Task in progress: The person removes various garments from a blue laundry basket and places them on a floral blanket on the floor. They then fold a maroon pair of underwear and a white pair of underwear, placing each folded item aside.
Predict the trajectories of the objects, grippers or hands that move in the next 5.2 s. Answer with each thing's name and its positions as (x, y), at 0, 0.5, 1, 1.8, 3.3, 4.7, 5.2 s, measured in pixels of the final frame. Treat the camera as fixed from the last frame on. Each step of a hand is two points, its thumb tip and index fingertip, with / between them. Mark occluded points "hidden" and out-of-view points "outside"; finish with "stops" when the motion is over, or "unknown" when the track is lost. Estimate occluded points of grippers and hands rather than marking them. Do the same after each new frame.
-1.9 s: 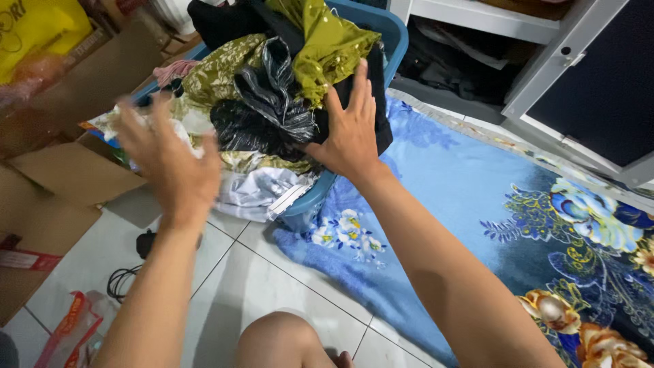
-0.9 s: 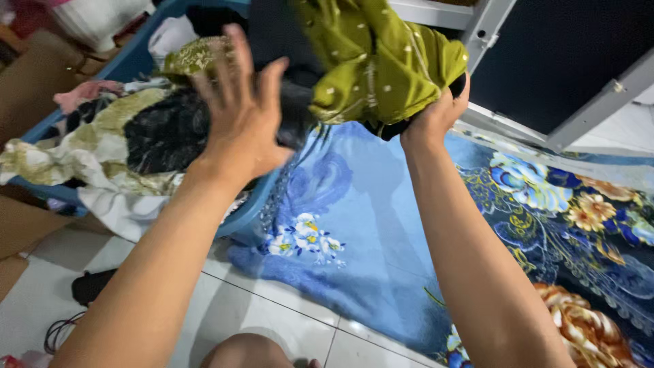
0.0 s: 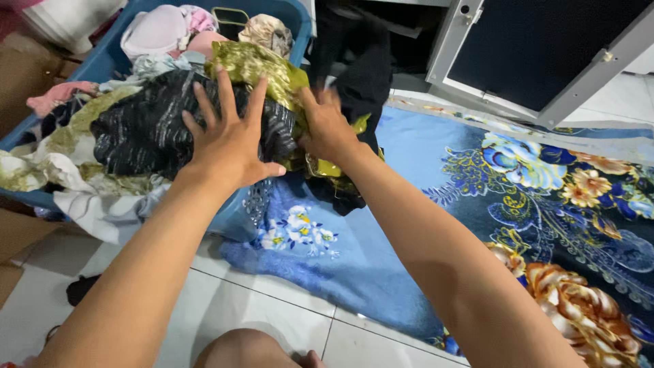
olive leaf-patterned garment: (261, 70) (375, 171) (300, 101) (300, 101) (300, 101) hidden hidden
black streaked garment: (158, 125) (159, 129) (190, 80) (265, 199) stops
white and olive floral garment: (61, 153) (61, 153) (61, 153) (128, 134) (305, 144) (339, 172) (339, 172)
dark grey garment: hidden hidden hidden hidden (239, 171) (239, 118) (185, 127)
left hand: (281, 171)/(261, 73) (243, 114)/(231, 80) (271, 82)/(230, 42) (211, 149)/(194, 115) (227, 120)/(218, 98) (233, 140)/(223, 118) (276, 90)/(271, 87)
right hand: (302, 137)/(296, 88) (376, 171)/(377, 161) (303, 141)/(315, 105) (326, 145)/(330, 85) (361, 118)/(369, 75) (335, 68)/(354, 25) (275, 124)/(271, 74)

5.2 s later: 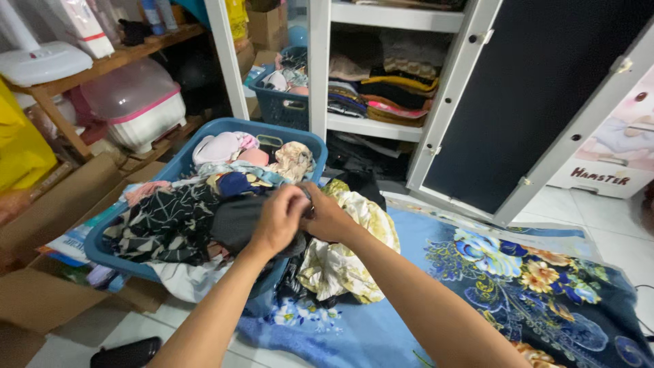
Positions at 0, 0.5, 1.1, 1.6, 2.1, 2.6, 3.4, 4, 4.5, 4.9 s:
dark grey garment: (245, 223) (286, 211) (284, 217) (284, 217) (275, 209) (302, 152) (333, 231) (337, 252) stops
beige floral underwear: (293, 160) (293, 160) (285, 162) (350, 163) (357, 221) (354, 236) hidden hidden hidden hidden
grey-blue underwear: hidden hidden hidden (304, 168) (304, 168) (295, 175) (284, 184) (339, 178) (337, 222) (333, 231)
left hand: (303, 199)/(299, 197) (279, 185)/(276, 182) (292, 187)/(292, 185) (296, 154)/(295, 144) (293, 189)/(287, 177) (295, 140)/(277, 111) (291, 205)/(285, 192) (323, 161)/(327, 149) (304, 182)/(301, 188) (301, 174)/(295, 189)
right hand: (299, 221)/(298, 188) (332, 187)/(335, 165) (331, 184)/(345, 164) (358, 158)/(360, 147) (340, 194)/(350, 174) (317, 158)/(319, 145) (344, 247)/(335, 220) (339, 172)/(332, 163) (352, 230)/(362, 196) (353, 219)/(354, 202)

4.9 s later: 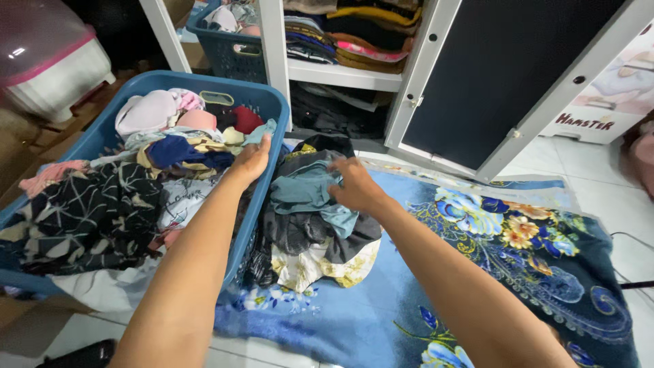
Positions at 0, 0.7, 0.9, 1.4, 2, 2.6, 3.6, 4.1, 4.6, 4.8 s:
small light blue garment: (260, 133) (308, 170) (303, 177) hidden hidden hidden hidden hidden hidden hidden
black geometric-print garment: (87, 217) (87, 217) (60, 249) (283, 136) (289, 201) (279, 273) (279, 273) hidden hidden hidden
pale garment with black lettering: (186, 201) (186, 201) (186, 201) (186, 201) (186, 202) (329, 106) (294, 190) (263, 236) stops
navy and cream garment: (184, 154) (184, 154) (184, 154) (184, 154) (184, 154) (184, 154) (213, 90) (336, 173) (296, 204) (295, 191)
left hand: (266, 134)/(262, 152) (178, 232)/(141, 177) (171, 234)/(146, 210) (257, 149)/(252, 114) (191, 212)/(197, 204) (279, 129)/(279, 105) (187, 113)/(187, 100) (319, 231)/(316, 197) (290, 215)/(294, 180) (301, 223)/(298, 209)
right hand: (330, 188)/(331, 167) (318, 182)/(327, 135) (305, 194)/(314, 144) (290, 148)/(290, 133) (316, 222)/(297, 187) (328, 125)/(352, 90) (297, 216)/(293, 207) (340, 157)/(326, 149) (304, 176)/(299, 166) (315, 154)/(311, 146)

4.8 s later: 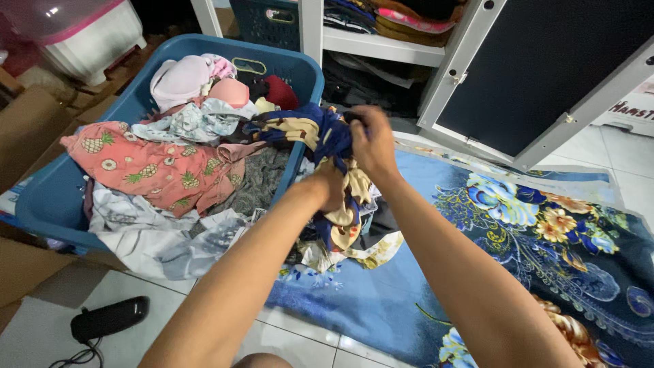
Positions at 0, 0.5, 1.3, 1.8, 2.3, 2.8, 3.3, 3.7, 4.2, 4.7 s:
navy and cream garment: (335, 164) (336, 179) (341, 172) (339, 258) (339, 258) (339, 258) (339, 258) (339, 258) hidden hidden
coral pineapple-print garment: (153, 169) (153, 169) (153, 169) (156, 172) (219, 39) (295, 130) (299, 142) (352, 113) (416, 181) (416, 181)
white cloth with blue rose print: (158, 235) (158, 235) (158, 235) (158, 235) (250, 170) (248, 219) (266, 211) (285, 143) (285, 170) (297, 178)
left hand: (336, 196)/(334, 183) (265, 161)/(278, 111) (282, 143)/(282, 108) (246, 190)/(240, 164) (239, 70)/(213, 31) (313, 177)/(313, 176) (243, 201)/(233, 177) (258, 73)/(262, 72) (402, 243)/(396, 227) (273, 193)/(234, 153)
right hand: (359, 127)/(355, 117) (336, 168)/(340, 149) (353, 131)/(351, 102) (319, 193)/(320, 167) (338, 154)/(364, 108) (335, 197)/(349, 136) (332, 195)/(353, 141) (359, 136)/(376, 113) (339, 186)/(358, 133) (348, 185)/(350, 152)

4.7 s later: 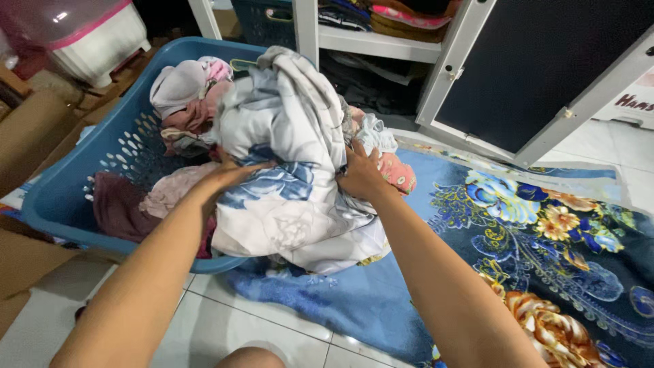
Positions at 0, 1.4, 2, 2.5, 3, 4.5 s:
white cloth with blue rose print: (286, 169) (331, 186) (316, 187) (332, 273) stops
bunch of pink and white bras and underwear: (189, 92) (189, 92) (192, 98) (198, 98) (342, 39) (344, 130)
bunch of cream, grey and red underwear: (252, 114) (252, 114) (252, 114) (252, 114) (252, 114) (239, 120)
left hand: (263, 184)/(225, 146) (287, 119)/(284, 120) (246, 158)/(238, 113) (227, 146)/(235, 124) (330, 107)/(329, 77) (240, 169)/(232, 138)
right hand: (337, 176)/(338, 145) (339, 171)/(328, 149) (318, 172)/(317, 158) (321, 142)/(336, 111) (342, 105)/(351, 52) (259, 128)/(246, 105)

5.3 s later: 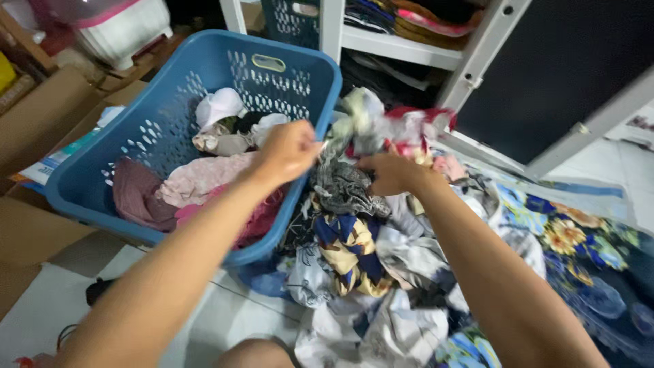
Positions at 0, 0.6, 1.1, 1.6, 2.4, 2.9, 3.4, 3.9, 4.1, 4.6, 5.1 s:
bunch of cream, grey and red underwear: (388, 128) (397, 140) (397, 140) hidden hidden hidden hidden hidden hidden hidden hidden
bunch of pink and mauve garments: (199, 199) (240, 205) (302, 101) (351, 161) (386, 170) (371, 180) stops
white garment with colourful print: hidden hidden (232, 196) (232, 196) (232, 196) (222, 211) (239, 195) (261, 105) (288, 115) (340, 109) (366, 168)
left hand: (321, 152)/(310, 150) (239, 231)/(241, 206) (301, 90)/(306, 54) (317, 134)/(307, 119) (355, 215)/(368, 213) (249, 190)/(250, 171) (230, 218)/(246, 192) (212, 41)/(228, 26) (266, 95)/(231, 48) (313, 62)/(348, 63) (315, 152)/(309, 132)
right hand: (375, 192)/(357, 169) (310, 144)/(299, 133) (319, 111)/(339, 80) (409, 137)/(400, 130) (350, 206)/(349, 179) (321, 134)/(323, 130) (278, 160)/(280, 145) (281, 115)/(273, 98) (327, 64)/(302, 61) (378, 85)/(401, 12) (382, 162)/(381, 128)

